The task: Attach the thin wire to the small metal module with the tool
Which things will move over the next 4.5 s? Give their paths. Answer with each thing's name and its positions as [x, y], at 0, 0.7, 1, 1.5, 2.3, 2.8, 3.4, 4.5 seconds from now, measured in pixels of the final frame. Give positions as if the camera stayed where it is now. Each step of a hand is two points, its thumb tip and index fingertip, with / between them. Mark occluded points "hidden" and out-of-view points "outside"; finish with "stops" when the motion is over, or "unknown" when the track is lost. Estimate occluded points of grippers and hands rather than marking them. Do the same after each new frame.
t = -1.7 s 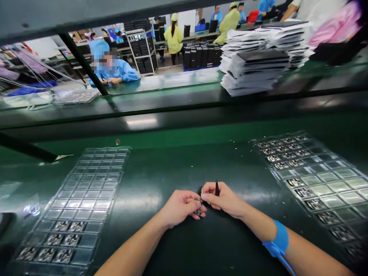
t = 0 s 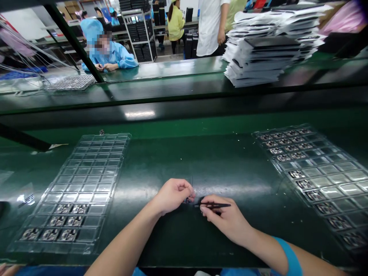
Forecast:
black tweezers: [214, 205] [212, 203] [213, 203] [213, 204] [227, 192] [227, 192] [226, 192] [229, 198]
small metal module with thin wire: [188, 199] [189, 201] [189, 202] [189, 202] [196, 205] stops
left hand: [194, 190]/[194, 196] [192, 193]/[195, 198] [193, 192]/[195, 198] [192, 192]/[195, 198] [200, 193]/[203, 203] stops
right hand: [203, 208]/[201, 209] [202, 204]/[200, 208] [202, 204]/[200, 208] [201, 205]/[199, 208] [211, 194]/[211, 198] [211, 193]/[212, 197] [210, 192]/[211, 196] [211, 198]/[210, 199]

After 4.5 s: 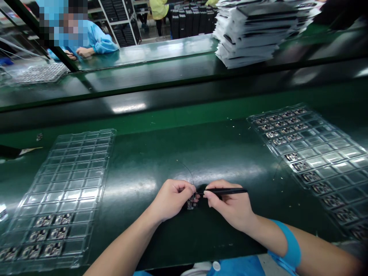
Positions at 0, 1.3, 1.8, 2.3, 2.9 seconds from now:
black tweezers: [225, 191] [222, 188] [224, 187] [221, 197] [222, 183]
small metal module with thin wire: [192, 201] [203, 204] [203, 202] [204, 201] [190, 185]
left hand: [196, 188]/[198, 199] [204, 198]/[212, 190] [203, 196]/[204, 182] [204, 197]/[205, 182] [193, 179]/[188, 169]
right hand: [207, 192]/[206, 194] [206, 194]/[210, 202] [209, 192]/[210, 201] [206, 192]/[209, 204] [210, 181]/[208, 190]

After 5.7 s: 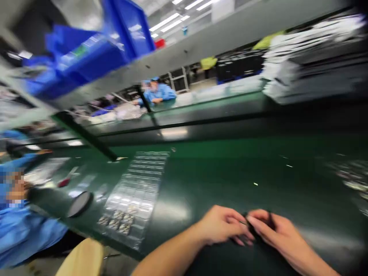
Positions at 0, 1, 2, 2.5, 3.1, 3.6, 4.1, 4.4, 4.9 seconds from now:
black tweezers: [270, 221] [272, 224] [284, 217] [277, 226] [270, 229] stops
small metal module with thin wire: [245, 232] [247, 232] [232, 221] [232, 221] [239, 226] stops
left hand: [257, 234]/[253, 232] [256, 231]/[252, 232] [239, 213]/[237, 218] [235, 212]/[236, 218] [239, 216]/[242, 223] stops
right hand: [251, 220]/[252, 230] [252, 219]/[254, 227] [271, 217]/[268, 231] [263, 222]/[256, 221] [255, 226]/[254, 227] stops

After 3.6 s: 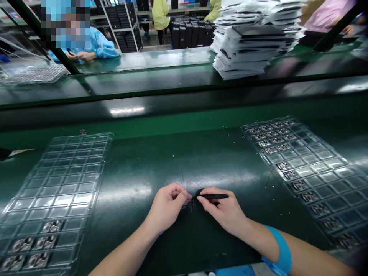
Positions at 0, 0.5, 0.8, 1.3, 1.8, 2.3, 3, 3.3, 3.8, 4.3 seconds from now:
black tweezers: [212, 196] [212, 196] [212, 197] [212, 196] [213, 196] [212, 196] [220, 193] stops
small metal module with thin wire: [186, 203] [186, 203] [186, 203] [186, 203] [186, 203] [186, 203] [188, 209] [189, 212] stops
left hand: [187, 192]/[189, 197] [186, 191]/[189, 197] [187, 191]/[189, 196] [186, 192]/[189, 197] [186, 192]/[189, 197] [186, 191]/[188, 196] [192, 194]/[192, 205] [193, 196]/[193, 208] [192, 199]/[194, 208] [192, 199]/[194, 209]

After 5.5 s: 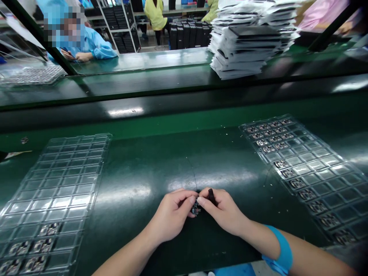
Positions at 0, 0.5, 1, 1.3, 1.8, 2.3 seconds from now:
black tweezers: [211, 195] [217, 191] [214, 205] [213, 205] [217, 194] [214, 184]
small metal module with thin wire: [195, 206] [198, 207] [196, 206] [196, 206] [198, 203] [157, 149]
left hand: [196, 197]/[203, 202] [200, 199]/[203, 195] [195, 199]/[198, 191] [195, 200]/[198, 192] [196, 196]/[196, 189] [156, 142]/[153, 141]
right hand: [198, 198]/[202, 208] [204, 196]/[206, 206] [205, 204]/[206, 212] [204, 202]/[204, 211] [204, 191]/[202, 199] [204, 183]/[200, 189]

